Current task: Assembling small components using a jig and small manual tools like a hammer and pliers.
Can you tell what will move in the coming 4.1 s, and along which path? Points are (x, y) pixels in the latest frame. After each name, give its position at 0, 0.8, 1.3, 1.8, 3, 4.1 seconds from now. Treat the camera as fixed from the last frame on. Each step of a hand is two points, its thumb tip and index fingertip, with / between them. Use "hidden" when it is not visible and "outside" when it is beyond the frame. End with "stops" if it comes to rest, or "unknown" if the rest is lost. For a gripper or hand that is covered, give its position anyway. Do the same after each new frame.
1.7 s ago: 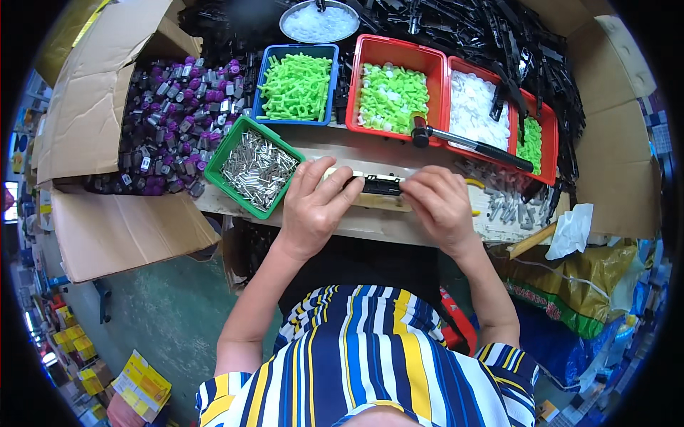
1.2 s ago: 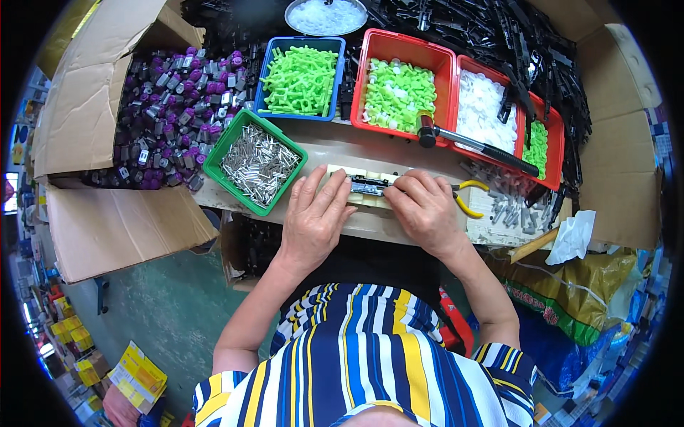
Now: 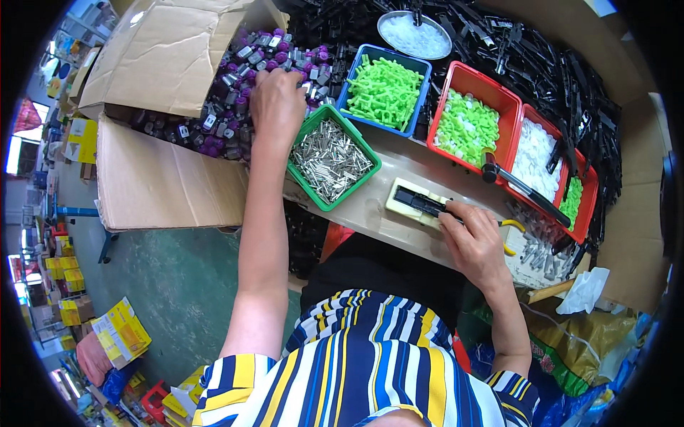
small silver motor with purple cap: hidden hidden (286, 41) (393, 148) (401, 195) (401, 196)
left hand: (298, 90)/(298, 78) (286, 61)/(279, 54) (293, 45)/(280, 42) (374, 133)/(390, 147) (379, 217)/(392, 199) (389, 221)/(398, 197)
right hand: (446, 228)/(446, 216) (466, 225)/(468, 215) unknown

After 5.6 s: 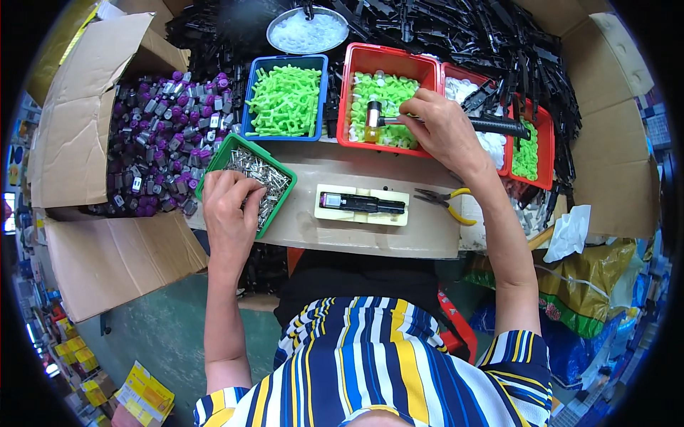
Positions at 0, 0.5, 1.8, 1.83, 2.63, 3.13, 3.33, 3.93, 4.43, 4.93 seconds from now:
thin metal pin: hidden (255, 186) (347, 204) (348, 204) hidden hidden hidden hidden hidden hidden
left hand: (258, 191)/(255, 186) (258, 185)/(255, 183) (346, 210)/(330, 199) (347, 210)/(331, 199) (346, 223)/(344, 197) (343, 222)/(338, 198) (346, 228)/(344, 210) (350, 225)/(349, 208) stops
right hand: (405, 115)/(408, 107) (384, 86)/(383, 88) (366, 195)/(364, 188) (367, 195)/(364, 188) (358, 212)/(357, 205) (364, 207)/(364, 201) (364, 206)/(363, 199) (363, 204)/(362, 198) (362, 204)/(364, 198) (369, 201)/(369, 194)

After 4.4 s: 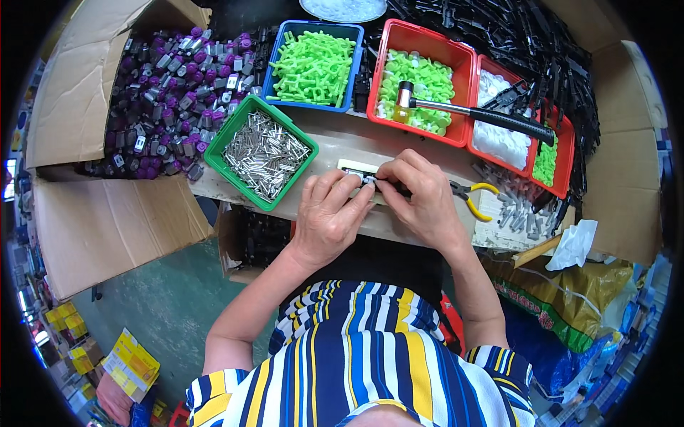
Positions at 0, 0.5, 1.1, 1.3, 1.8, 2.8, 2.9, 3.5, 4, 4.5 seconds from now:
small white plastic gear: hidden hidden hidden hidden (471, 140) (385, 187) (383, 187) (382, 187) (382, 185) (382, 192)
left hand: (365, 206)/(371, 187) (366, 204)/(371, 186) (280, 161)/(275, 146) (267, 160)/(261, 149) (259, 161)/(253, 151) (358, 201)/(354, 198) (359, 202)/(355, 200) (364, 202)/(360, 201) (364, 200)/(361, 198) (370, 201)/(366, 195)
right hand: (382, 185)/(385, 179) (390, 183)/(392, 176) (480, 137)/(480, 134) (480, 135)/(481, 128) (480, 144)/(481, 141) (391, 187)/(391, 182) (388, 188)/(389, 183) (388, 195)/(390, 190) (388, 193)/(391, 189) (386, 198)/(389, 194)

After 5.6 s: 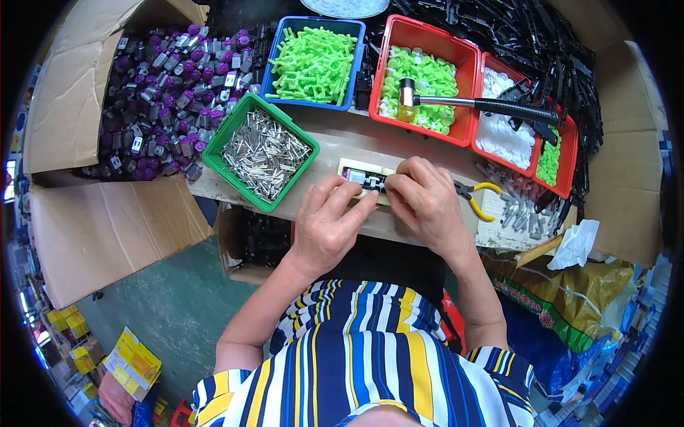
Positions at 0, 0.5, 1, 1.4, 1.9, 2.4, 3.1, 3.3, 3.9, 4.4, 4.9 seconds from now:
thin metal pin: hidden hidden hidden hidden hidden hidden hidden (278, 144) (329, 178) (376, 193) (385, 190)
small green plastic gear: hidden hidden hidden hidden hidden hidden hidden (541, 161) (403, 176) (383, 186) (389, 183)
left hand: (364, 211)/(372, 193) (362, 211)/(378, 192) (363, 212)/(375, 193) (363, 211)/(376, 193) (261, 157)/(259, 144) (257, 154)/(251, 142) (261, 152)/(255, 147) (268, 149)/(264, 142) (323, 184)/(321, 178) (366, 204)/(364, 196) (376, 201)/(365, 196)
right hand: (392, 194)/(392, 185) (392, 193)/(393, 181) (394, 201)/(389, 186) (411, 195)/(407, 179) (525, 184)/(527, 176) (542, 167)/(546, 159) (553, 157)/(553, 151) (543, 165)/(544, 154) (415, 182)/(415, 175) (388, 195)/(393, 186) (391, 198)/(396, 188)

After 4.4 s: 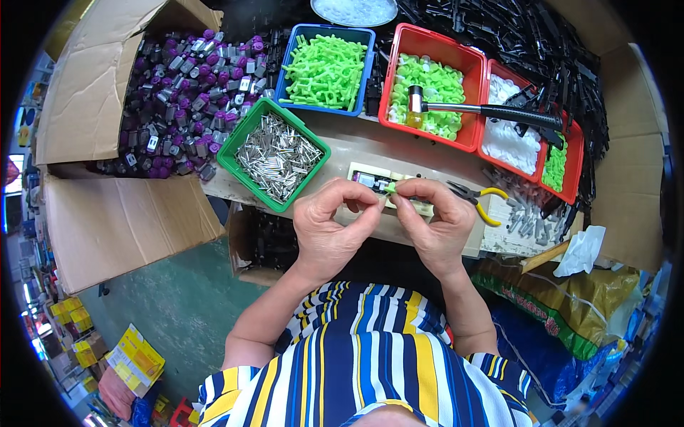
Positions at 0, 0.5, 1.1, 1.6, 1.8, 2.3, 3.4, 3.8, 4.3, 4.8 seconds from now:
small green plastic gear: (391, 189) (397, 186) (383, 204) (389, 204) (400, 193) (399, 188) stops
left hand: (374, 206)/(373, 199) (385, 204)/(374, 198) (384, 216)/(388, 190) (390, 218)/(393, 191) (387, 213)/(387, 182) (380, 212)/(380, 190) (379, 214)/(391, 197) stops
right hand: (396, 198)/(400, 189) (399, 201)/(404, 191) (396, 213)/(393, 205) (402, 215)/(400, 205) (409, 204)/(410, 195) (408, 197)/(409, 188) (411, 204)/(401, 184) (416, 203)/(402, 187) (419, 185)/(413, 171) (414, 206)/(402, 186)

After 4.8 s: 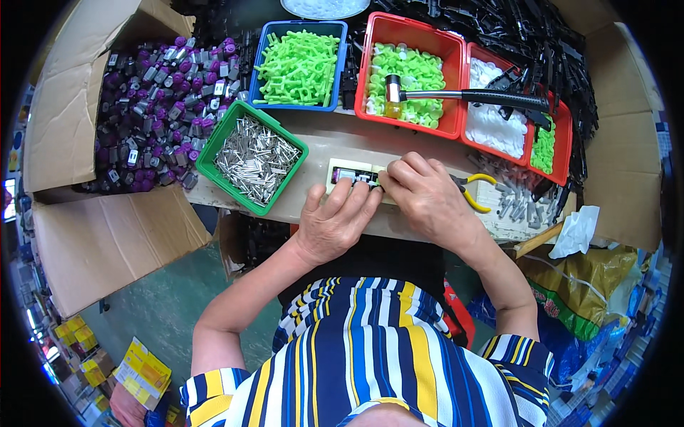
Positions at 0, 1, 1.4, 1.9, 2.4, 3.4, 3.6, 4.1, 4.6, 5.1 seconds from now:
green plastic plunger rod: hidden hidden hidden hidden (289, 28) (327, 12) (362, 98) (376, 153) (378, 169) (377, 176)
small gray metal spring: hidden hidden hidden (496, 194) (493, 190) (473, 171) (442, 156) (409, 167) (405, 177) (396, 180)
left hand: (364, 209)/(374, 190) (303, 197)/(306, 179) (283, 147)/(283, 132) (317, 95)/(308, 87) (283, 29)/(274, 30) (313, 9)/(307, 10) (334, 97)/(331, 98) (362, 158)/(357, 153) (367, 172)/(359, 170) (367, 178)/(356, 180)
right hand: (400, 198)/(386, 178) (505, 198)/(502, 187) (509, 213)/(506, 197) (497, 204)/(499, 188) (495, 198)/(495, 182) (473, 182)/(477, 165) (443, 169)/(450, 152) (414, 184)/(422, 166) (411, 192)/(422, 171) (410, 196)/(414, 176)

